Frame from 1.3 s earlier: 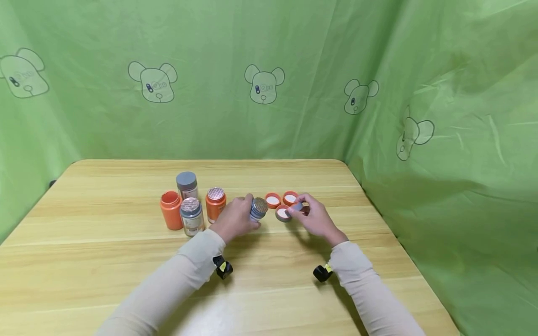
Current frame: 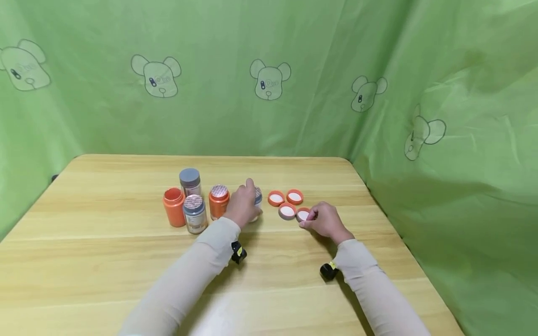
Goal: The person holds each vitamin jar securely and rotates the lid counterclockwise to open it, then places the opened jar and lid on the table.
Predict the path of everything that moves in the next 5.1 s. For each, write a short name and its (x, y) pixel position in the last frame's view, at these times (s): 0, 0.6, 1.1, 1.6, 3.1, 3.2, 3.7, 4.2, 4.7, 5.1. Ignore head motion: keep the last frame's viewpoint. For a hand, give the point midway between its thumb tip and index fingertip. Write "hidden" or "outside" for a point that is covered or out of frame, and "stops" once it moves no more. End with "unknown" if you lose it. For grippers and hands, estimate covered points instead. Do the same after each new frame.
gray vitamin jar with foil seal: (256, 202) (255, 188) hidden hidden (229, 181) stops
gray vitamin jar without seal: (192, 189) (192, 189) (192, 189) (192, 189) (194, 189) (193, 188) (187, 171) (192, 178) (240, 205) (254, 219)
gray lid with orange rim: (190, 175) (190, 175) (190, 175) (190, 175) (190, 176) (190, 175) (181, 153) (185, 152) (254, 200) (268, 212)
left hand: (271, 199) (267, 186) (257, 170) (249, 167) (206, 183) (206, 181) (200, 157) (205, 154) (261, 207) (275, 220)
right hand: (317, 223) (315, 219) (315, 218) (314, 217) (315, 208) (315, 207) (316, 207) (312, 207) (295, 198) (274, 206)

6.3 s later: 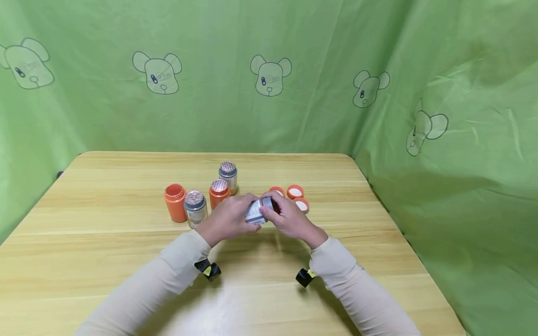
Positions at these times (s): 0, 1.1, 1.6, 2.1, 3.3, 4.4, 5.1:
gray vitamin jar without seal: (254, 212) (251, 215) (251, 219) stops
gray lid with orange rim: (268, 204) (265, 206) (266, 209) stops

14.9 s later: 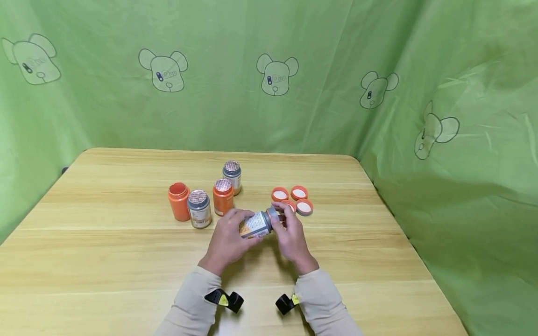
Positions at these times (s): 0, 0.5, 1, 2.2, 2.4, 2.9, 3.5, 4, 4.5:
gray vitamin jar without seal: (256, 225) (256, 225) (256, 225) (256, 226) (256, 225) (256, 221) (253, 209) (255, 207) (255, 202)
gray lid with orange rim: (273, 217) (273, 217) (273, 218) (277, 217) (278, 217) (284, 213) (297, 209) (305, 212) (303, 219)
left hand: (272, 226) (272, 227) (272, 227) (272, 227) (272, 227) (271, 222) (268, 206) (269, 202) (268, 196)
right hand: (285, 210) (285, 209) (284, 209) (284, 209) (285, 209) (290, 206) (306, 208) (317, 218) (316, 225)

